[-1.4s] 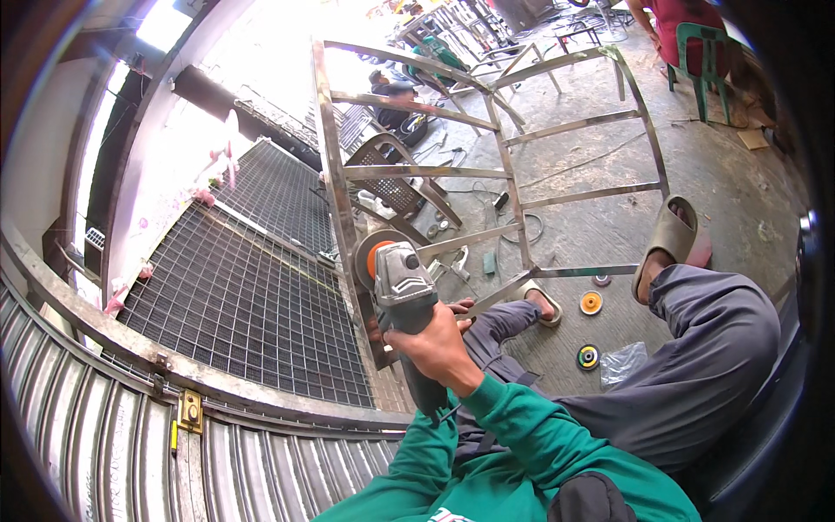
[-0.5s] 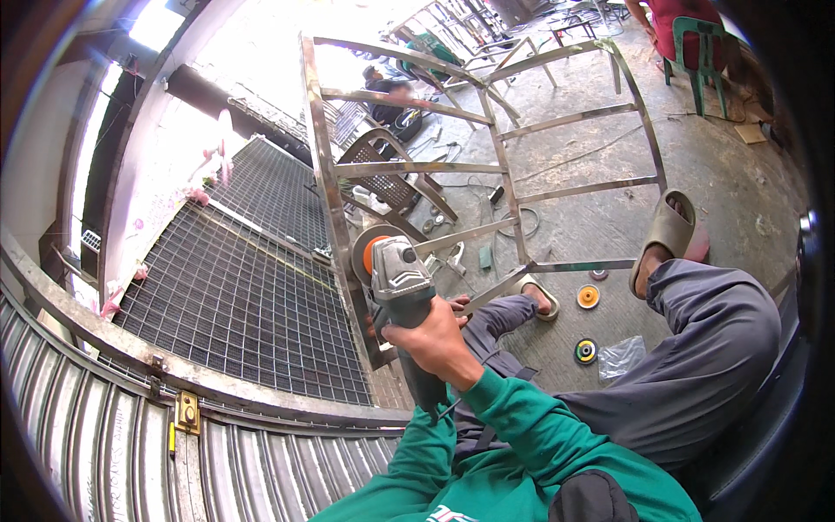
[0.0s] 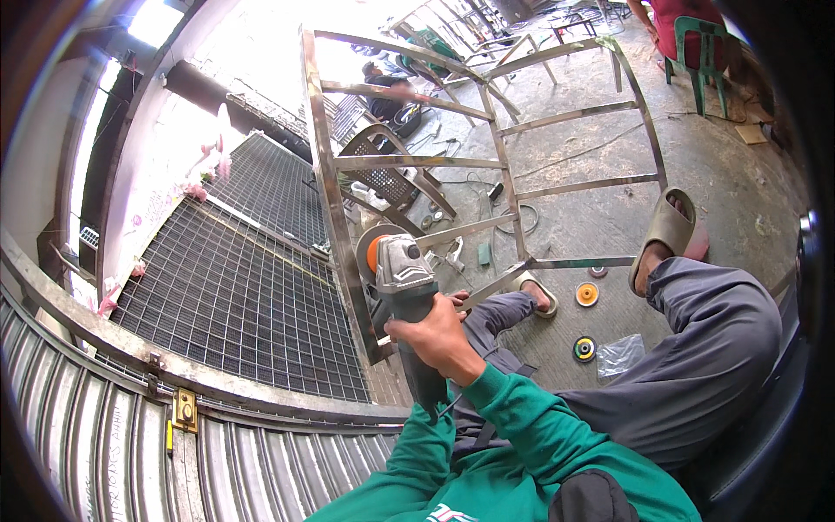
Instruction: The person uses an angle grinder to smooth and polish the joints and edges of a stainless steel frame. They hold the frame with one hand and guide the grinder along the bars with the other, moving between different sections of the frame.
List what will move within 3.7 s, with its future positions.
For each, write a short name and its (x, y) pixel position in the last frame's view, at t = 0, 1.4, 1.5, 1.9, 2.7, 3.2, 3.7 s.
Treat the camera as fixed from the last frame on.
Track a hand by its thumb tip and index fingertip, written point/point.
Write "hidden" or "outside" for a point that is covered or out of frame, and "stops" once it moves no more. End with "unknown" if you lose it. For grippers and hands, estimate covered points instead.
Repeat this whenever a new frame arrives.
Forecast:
angle grinder: (408, 298) (422, 279) (426, 274) (419, 282) (414, 284) stops
stainless steel frame: (478, 181) (475, 185) (474, 189) (473, 199) stops
left hand: (478, 325)/(456, 302) (476, 349)/(460, 328) (477, 354)/(461, 333) (479, 369)/(465, 350) (473, 374)/(468, 366) (466, 367)/(471, 362) (481, 387)/(484, 379)
right hand: (388, 328)/(395, 302) (400, 307)/(409, 288) (403, 306)/(410, 288) (396, 311)/(402, 298) (394, 316)/(404, 291) (389, 317)/(399, 287) (393, 313)/(411, 282)

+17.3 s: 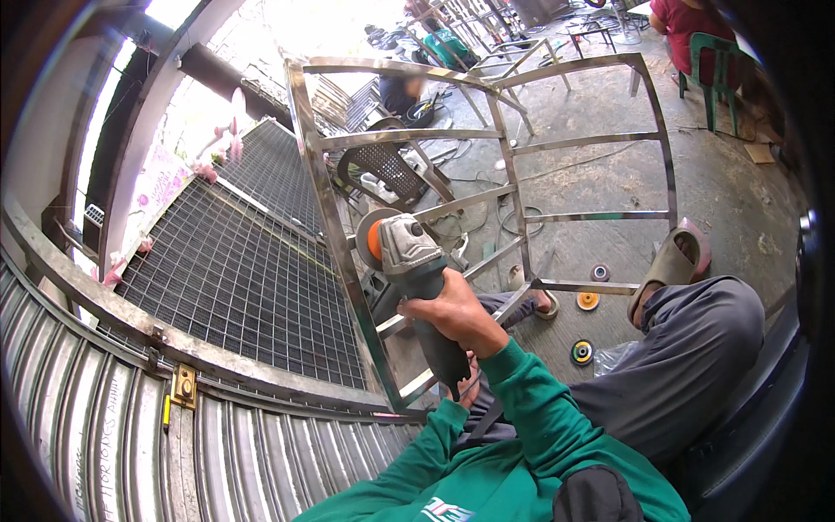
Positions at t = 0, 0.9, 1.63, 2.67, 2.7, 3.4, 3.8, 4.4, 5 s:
angle grinder: (419, 277) (412, 278) (396, 284) (407, 281) (407, 280) (411, 278) (417, 279) (420, 274) (530, 234)
right hand: (403, 310)/(404, 291) (397, 306)/(413, 275) (386, 314)/(409, 276) (392, 308)/(411, 275) (393, 308)/(411, 275) (395, 308)/(411, 274) (397, 311)/(405, 280) (405, 302)/(418, 270) (507, 240)/(513, 237)

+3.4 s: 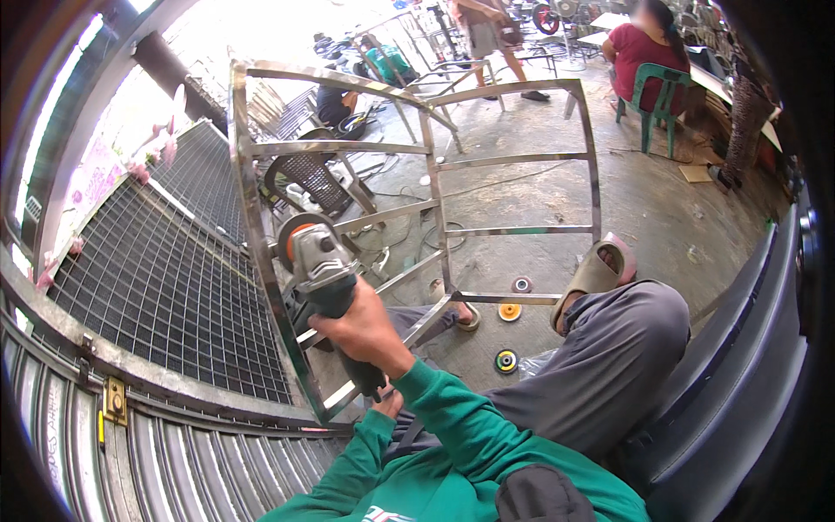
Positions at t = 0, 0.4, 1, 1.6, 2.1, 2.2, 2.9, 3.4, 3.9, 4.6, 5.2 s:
angle grinder: (330, 290) (336, 291) (339, 286) (449, 247) (481, 254) (479, 249) (485, 228) (473, 214) (462, 222) stops
stainless steel frame: (402, 211) (404, 211) (406, 210) (401, 214) (399, 213) (395, 212) (407, 213) (415, 212) stops
left hand: (397, 388)/(406, 376) (390, 393)/(400, 379) (393, 387)/(388, 373) (396, 364)/(386, 349) (399, 359)/(390, 348) (400, 357)/(391, 347) (395, 361)/(388, 351) (386, 364)/(386, 352) (387, 368)/(383, 354) stops
right hand: (315, 320)/(330, 285) (317, 323)/(325, 292) (325, 314)/(337, 282) (426, 253)/(432, 250) (466, 251)/(471, 254) (463, 251)/(469, 255) (467, 235)/(475, 234) (455, 221)/(462, 224) (448, 229)/(467, 225) stops

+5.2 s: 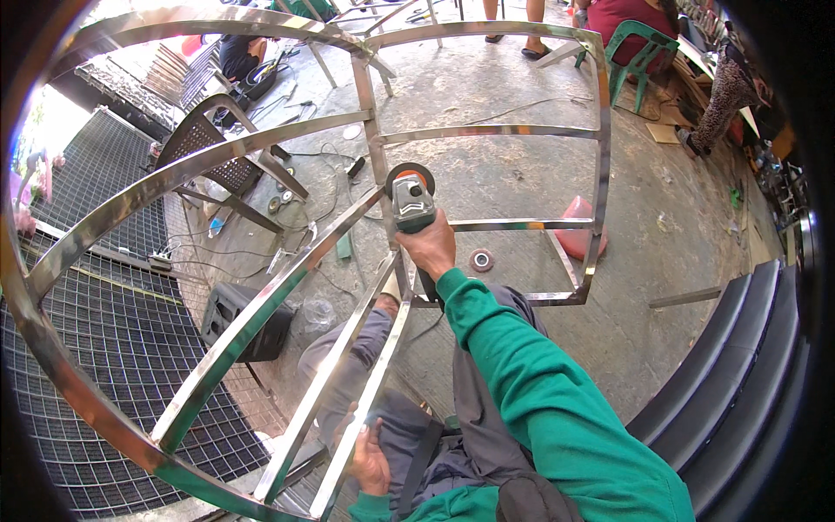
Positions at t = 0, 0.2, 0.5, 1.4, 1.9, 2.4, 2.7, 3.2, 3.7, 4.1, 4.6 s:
right hand: (398, 233)/(424, 219) (398, 232)/(425, 218) (398, 232)/(424, 219) (400, 228)/(406, 229) (398, 226)/(401, 229) (396, 223)/(399, 226) (397, 225)/(401, 226) (393, 224)/(398, 226) (398, 231)/(416, 226) (393, 235)/(419, 225) (394, 235)/(413, 221)

